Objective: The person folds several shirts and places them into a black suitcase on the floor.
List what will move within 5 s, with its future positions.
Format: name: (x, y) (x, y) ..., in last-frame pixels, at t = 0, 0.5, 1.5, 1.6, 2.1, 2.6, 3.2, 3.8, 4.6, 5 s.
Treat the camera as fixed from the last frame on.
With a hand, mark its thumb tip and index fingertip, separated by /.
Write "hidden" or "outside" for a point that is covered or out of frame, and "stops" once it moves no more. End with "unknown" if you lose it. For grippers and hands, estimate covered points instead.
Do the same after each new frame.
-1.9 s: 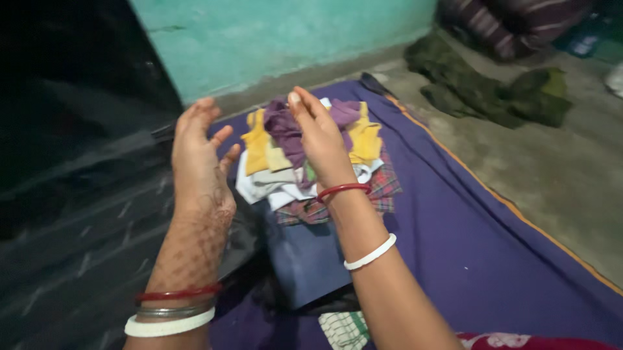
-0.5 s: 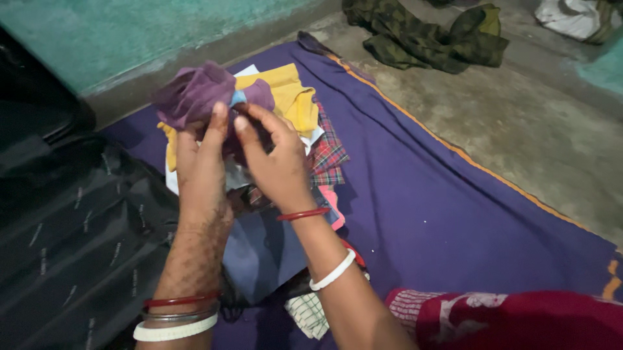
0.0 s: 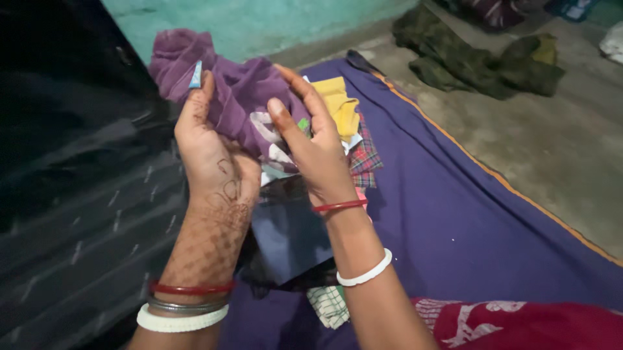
purple printed T-shirt: (243, 99) outside outside outside outside outside (75, 273) outside outside outside
left hand: (193, 89)/(216, 68) outside outside outside outside outside outside outside outside outside
right hand: (271, 105)/(275, 70) (85, 104)/(88, 74) outside outside outside (21, 219)/(16, 228) (12, 278)/outside outside (35, 226)/(3, 213) (51, 205)/(37, 197)

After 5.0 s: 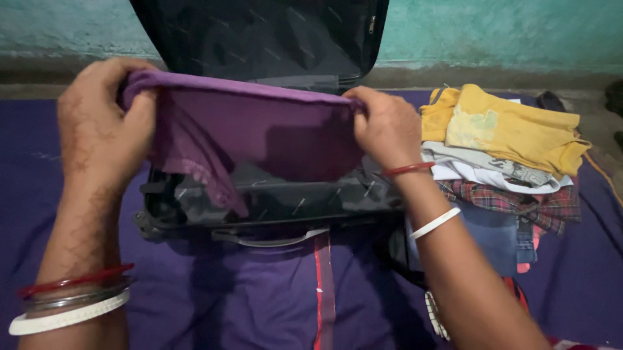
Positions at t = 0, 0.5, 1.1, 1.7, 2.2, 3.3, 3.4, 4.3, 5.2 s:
purple printed T-shirt: (253, 126) (244, 122) (263, 143) (276, 163) (277, 164) (275, 149) (278, 158) (280, 186) (275, 186)
left hand: (150, 85)/(149, 72) (111, 106)/(80, 102) (118, 107)/(132, 113) (216, 111)/(212, 107) (264, 216)/(247, 190) (206, 155)/(217, 153) (212, 162)/(224, 162) (205, 191)/(215, 178) (211, 185)/(207, 182)
right hand: (357, 108)/(348, 99) (359, 88)/(354, 73) (362, 115)/(360, 122) (333, 139)/(341, 110) (313, 204)/(318, 182) (363, 156)/(348, 148) (367, 162)/(352, 151) (353, 184)/(355, 177) (344, 183)/(348, 179)

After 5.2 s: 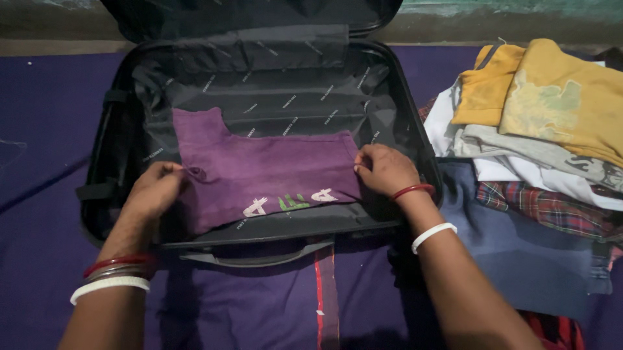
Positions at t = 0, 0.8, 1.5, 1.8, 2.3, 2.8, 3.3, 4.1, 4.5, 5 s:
purple printed T-shirt: (268, 175) (269, 174) (267, 175) (272, 172) (273, 174) (276, 178) (272, 182) (267, 187) (265, 190) (261, 190)
left hand: (186, 177)/(182, 171) (187, 179)/(176, 161) (198, 174)/(199, 154) (226, 152)/(235, 139) (237, 145)/(245, 132) (240, 151)/(239, 134) (185, 147)/(191, 136) (173, 188)/(182, 182) (170, 189)/(176, 178) (187, 178)/(193, 167)
right hand: (357, 169)/(362, 163) (361, 164)/(363, 163) (344, 157)/(343, 153) (323, 150)/(320, 128) (324, 145)/(321, 142) (332, 137)/(328, 128) (343, 146)/(342, 140) (355, 173)/(343, 168) (345, 184)/(343, 166) (317, 183)/(321, 171)

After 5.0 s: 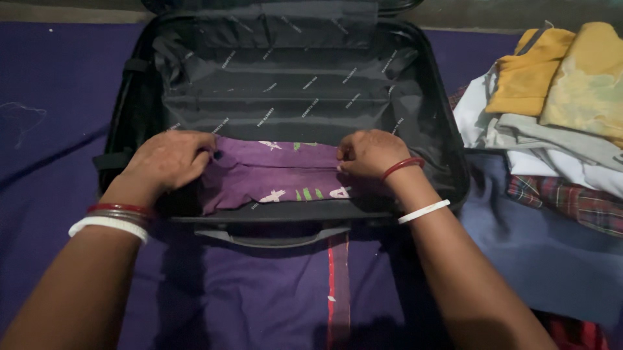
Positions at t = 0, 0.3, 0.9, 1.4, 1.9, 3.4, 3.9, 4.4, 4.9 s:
purple printed T-shirt: (282, 173) (286, 173) (283, 171) (285, 171) (292, 170) (292, 168) (296, 169) (297, 167) (306, 169)
left hand: (208, 157)/(214, 146) (212, 152)/(220, 138) (189, 156)/(166, 157) (191, 171)/(190, 162) (198, 165)/(208, 166) (205, 168)/(215, 170) (225, 171)/(200, 184) (214, 179)/(200, 184) (215, 181)/(212, 182)
right hand: (340, 169)/(344, 157) (337, 167)/(340, 154) (303, 162)/(302, 150) (259, 189)/(246, 162) (227, 176)/(220, 147) (254, 167)/(255, 169) (249, 162)/(243, 154) (265, 156)/(260, 152) (271, 157)/(270, 160)

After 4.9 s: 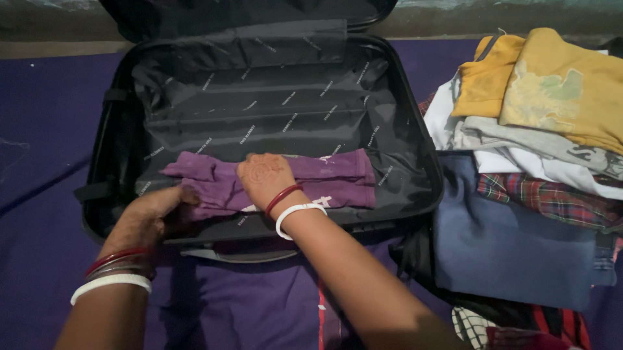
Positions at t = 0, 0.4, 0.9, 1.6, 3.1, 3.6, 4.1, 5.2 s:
purple printed T-shirt: (287, 181) (283, 182) (282, 180) (290, 176) (297, 168) (311, 173) (320, 180) (299, 169)
left hand: (197, 199)/(195, 201) (188, 194)/(193, 190) (199, 182)/(205, 168) (198, 178)/(212, 153) (235, 158)/(239, 167) (260, 172)/(251, 168) (281, 168)/(269, 169) (259, 143)/(254, 134)
right hand: (250, 172)/(249, 174) (222, 171)/(225, 158) (216, 140)/(220, 150) (248, 153)/(251, 153) (317, 143)/(319, 135) (334, 166)/(344, 138) (351, 153)/(346, 115) (327, 157)/(330, 134)

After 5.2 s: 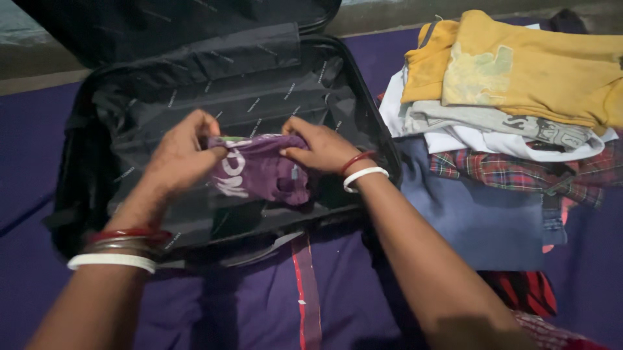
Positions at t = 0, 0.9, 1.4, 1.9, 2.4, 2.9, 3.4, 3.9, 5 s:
purple printed T-shirt: (261, 167) (198, 109) (185, 77) (150, 108) (169, 136) (156, 100) (158, 118) (155, 111) (156, 105)
left hand: (220, 147)/(215, 140) (137, 89)/(158, 95) (129, 71)/(127, 63) (97, 96)/(102, 89) (121, 119)/(107, 134) (110, 108)/(117, 83) (124, 125)/(113, 99) (163, 121)/(132, 106) (146, 24)/(179, 47)
right hand: (285, 154)/(287, 134) (231, 88)/(226, 72) (209, 57)/(200, 40) (183, 116)/(174, 99) (190, 112)/(207, 103) (190, 77)/(192, 59) (198, 85)/(187, 70) (171, 124)/(175, 106) outside/(274, 29)

